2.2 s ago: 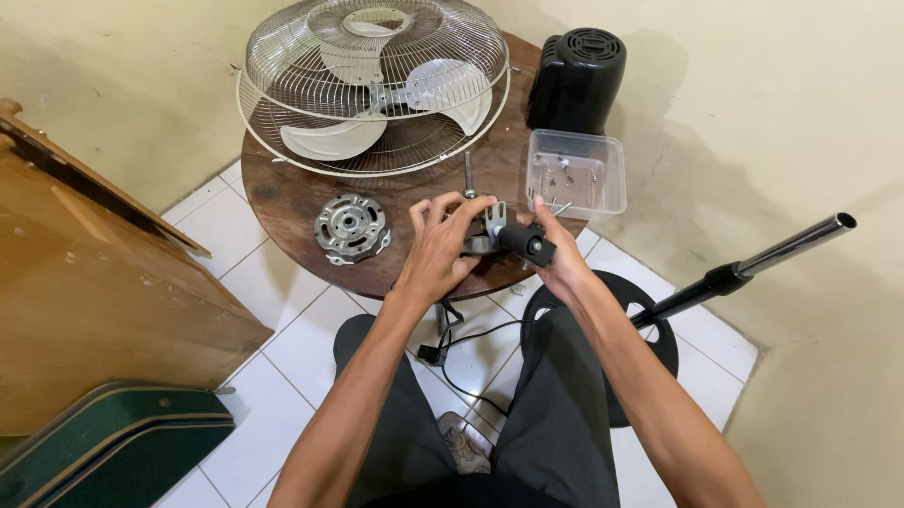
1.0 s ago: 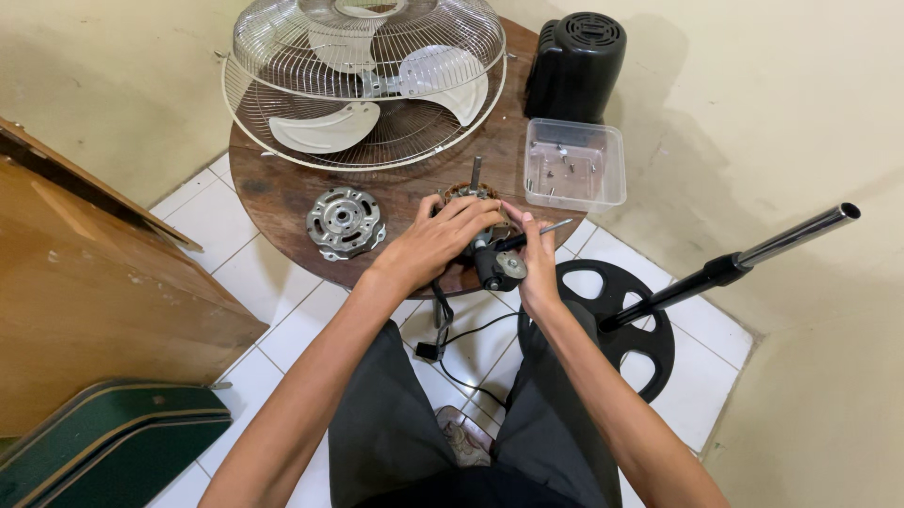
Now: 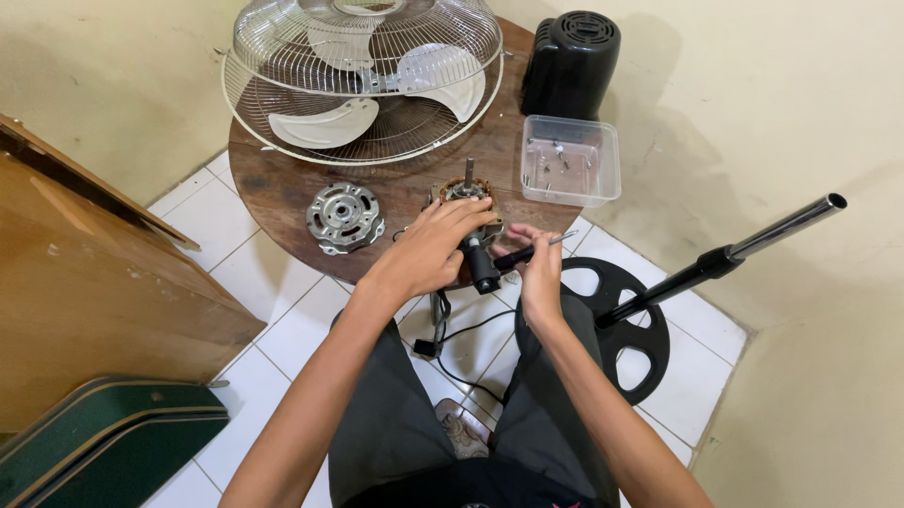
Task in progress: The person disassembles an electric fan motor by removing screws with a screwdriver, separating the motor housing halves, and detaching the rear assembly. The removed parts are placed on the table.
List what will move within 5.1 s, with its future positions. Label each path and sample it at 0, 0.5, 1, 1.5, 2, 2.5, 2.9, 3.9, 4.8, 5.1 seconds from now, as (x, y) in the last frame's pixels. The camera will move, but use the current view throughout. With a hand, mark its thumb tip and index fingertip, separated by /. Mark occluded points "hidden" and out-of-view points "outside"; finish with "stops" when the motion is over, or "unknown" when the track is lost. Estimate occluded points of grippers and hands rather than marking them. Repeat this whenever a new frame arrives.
fan motor assembly with black neck joint: (468, 220) (465, 223) (473, 222) (476, 220) (474, 213) (480, 189) (476, 194) (480, 200) stops
black-handled screwdriver: (531, 250) (504, 300) (533, 272) (536, 266) (544, 260) (557, 238) (554, 226) (551, 244) (547, 257) (512, 236)
left hand: (452, 252)/(493, 216) (468, 251)/(492, 224) (494, 250)/(505, 228) (494, 257)/(455, 161) (492, 241)/(463, 161) (502, 213)/(464, 140) (502, 214)/(462, 162) (488, 231)/(472, 182) (550, 270)/(539, 248) (509, 253)/(509, 242)
right hand: (544, 234)/(524, 234) (503, 274)/(477, 282) (483, 295)/(517, 268) (484, 288)/(518, 262) (504, 261)/(532, 250) (520, 230)/(548, 228) (514, 222)/(550, 216) (518, 234)/(539, 241) (563, 227)/(540, 240) (536, 257)/(527, 232)

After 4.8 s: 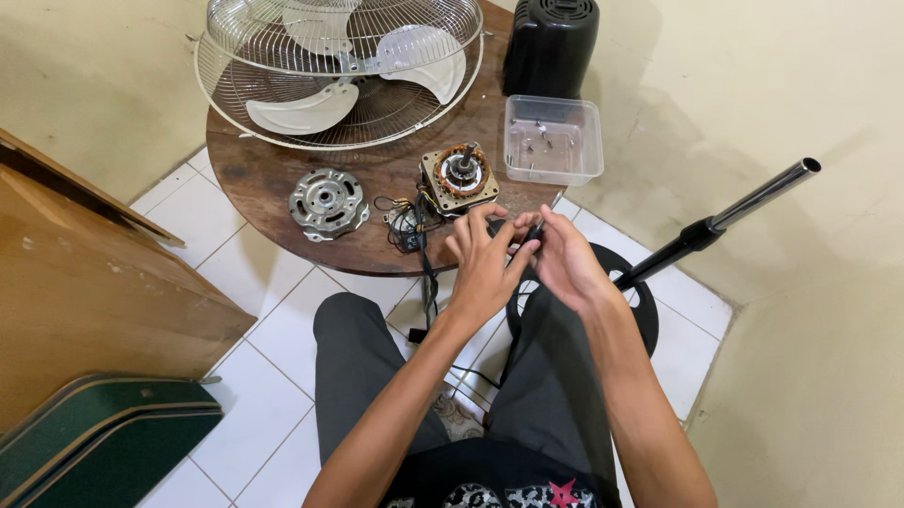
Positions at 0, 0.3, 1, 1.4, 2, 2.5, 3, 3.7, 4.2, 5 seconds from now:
black-handled screwdriver: (531, 236) (495, 215) (469, 245) (462, 246) (452, 247) (429, 250) (420, 260) (443, 252) stops
left hand: (534, 248)/(522, 227) (492, 231)/(492, 221) (454, 259)/(474, 239) (453, 259)/(473, 238) (458, 249)/(444, 253) (439, 252)/(437, 236) (428, 262)/(430, 251) (450, 258)/(447, 236) (454, 267)/(446, 244) (450, 261)/(446, 243)
right hand: (545, 205)/(523, 220) (520, 236)/(511, 213) (501, 258)/(503, 231) (498, 256)/(501, 229) (495, 256)/(499, 228) (511, 246)/(502, 233) (507, 244)/(505, 214) (525, 224)/(510, 224) (524, 227)/(513, 210) (525, 234)/(512, 225)

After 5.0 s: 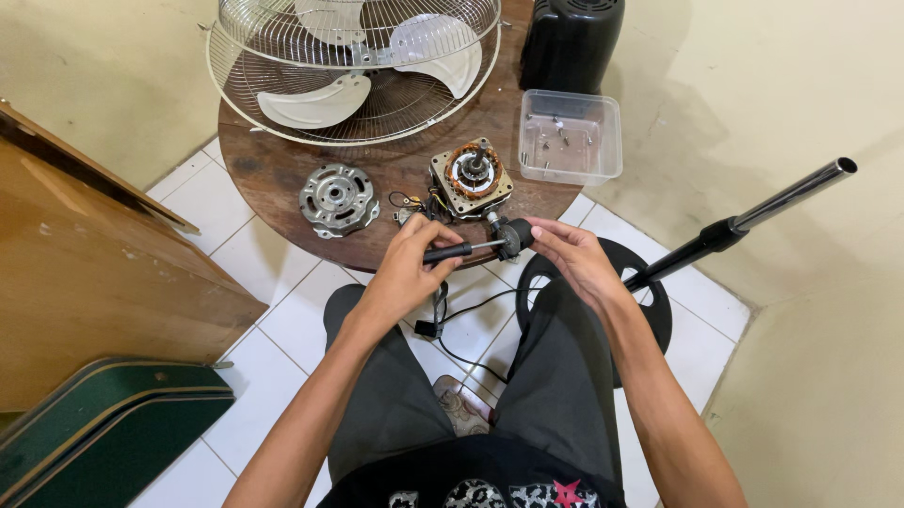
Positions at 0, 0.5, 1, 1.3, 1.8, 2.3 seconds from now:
left hand: (461, 260)/(458, 242) (467, 248)/(472, 229) (479, 249)/(473, 235) (470, 275)/(459, 248) (464, 251)/(464, 245) (467, 266)/(467, 242)

